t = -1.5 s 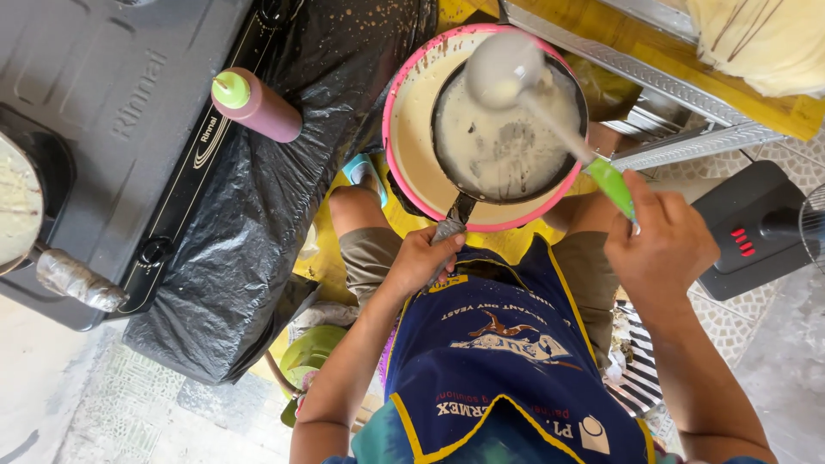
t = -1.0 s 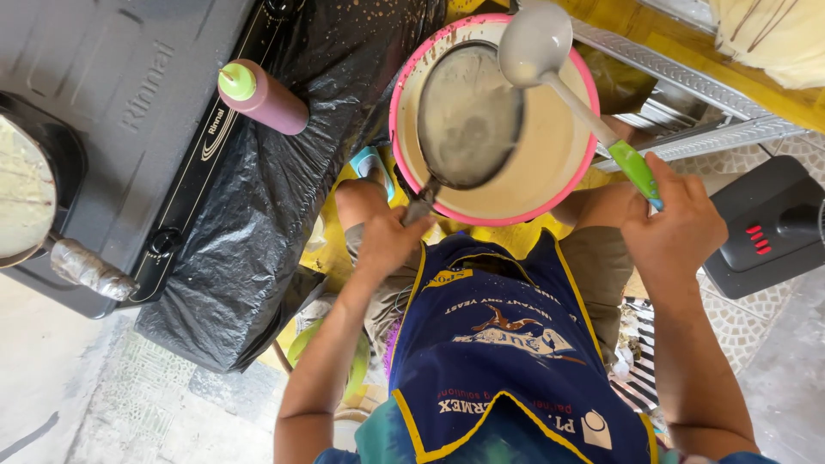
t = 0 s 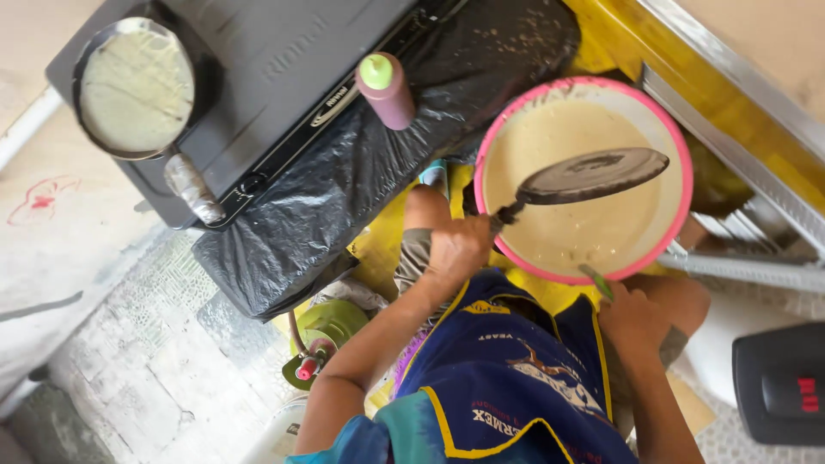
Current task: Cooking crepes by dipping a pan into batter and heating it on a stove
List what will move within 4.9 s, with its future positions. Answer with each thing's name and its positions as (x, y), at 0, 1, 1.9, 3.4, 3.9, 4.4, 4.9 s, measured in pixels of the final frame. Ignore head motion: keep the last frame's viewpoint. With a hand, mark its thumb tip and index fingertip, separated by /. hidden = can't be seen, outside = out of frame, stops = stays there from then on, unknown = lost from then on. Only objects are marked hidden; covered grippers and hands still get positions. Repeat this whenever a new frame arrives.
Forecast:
black crepe pan with wrapped handle: (593, 175) outside (418, 8) stops
ladle with green handle: (596, 278) (616, 289) stops
left hand: (489, 230)/(480, 225) outside/(437, 9) outside/(438, 8) outside outside outside outside
right hand: (605, 304)/(609, 282) outside outside outside outside outside outside

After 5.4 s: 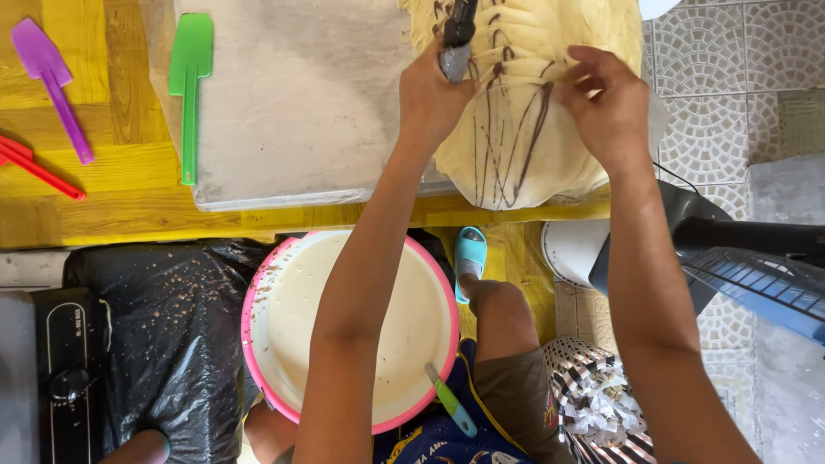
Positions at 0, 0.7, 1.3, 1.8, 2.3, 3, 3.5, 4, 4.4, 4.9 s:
black crepe pan with wrapped handle: (460, 19) (99, 215) outside outside outside outside (327, 430) outside outside (271, 420)
ladle with green handle: (446, 396) (446, 396) (446, 396) (446, 396) (446, 396) (446, 396) (446, 396) (446, 396) (439, 384) (429, 369)
sauce squeeze bottle with green cap: (139, 450) (139, 450) (139, 450) (139, 450) (139, 450) (321, 456) (394, 439) (239, 406) (92, 447) outside
crepe with chocolate lines: (518, 119) (515, 117) (513, 129) (510, 128) (490, 234) stops
left hand: (487, 88)/(470, 59) (334, 377)/(320, 347) outside outside outside outside outside outside outside outside
right hand: (556, 94)/(565, 59) (559, 77)/(568, 75) (559, 62)/(571, 49) (570, 64)/(571, 43) (305, 319)/(283, 293) outside/(265, 451) outside/(370, 436) (224, 446)/(196, 399) outside/(98, 458) (456, 368)/(466, 367)

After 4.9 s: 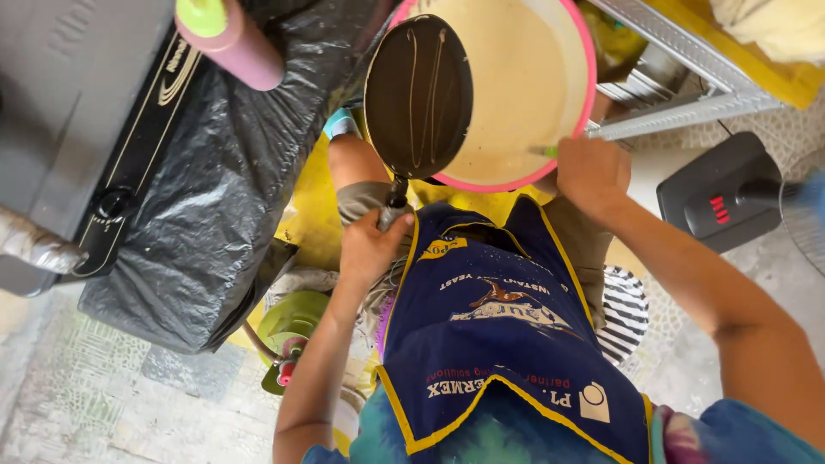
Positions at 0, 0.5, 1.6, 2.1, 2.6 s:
black crepe pan with wrapped handle: (418, 97) (456, 66) (453, 14) (520, 72) (535, 74)
ladle with green handle: (552, 152) (606, 110) (544, 79) (568, 66) (578, 68)
left hand: (410, 218)/(384, 235) (411, 168)/(376, 168) (463, 146)/(462, 165) (482, 180)/(468, 193) (487, 190)/(472, 201)
right hand: (571, 165)/(575, 172) (695, 148)/(681, 111) (646, 154)/(625, 108) (624, 145)/(634, 106) (636, 150)/(645, 108)

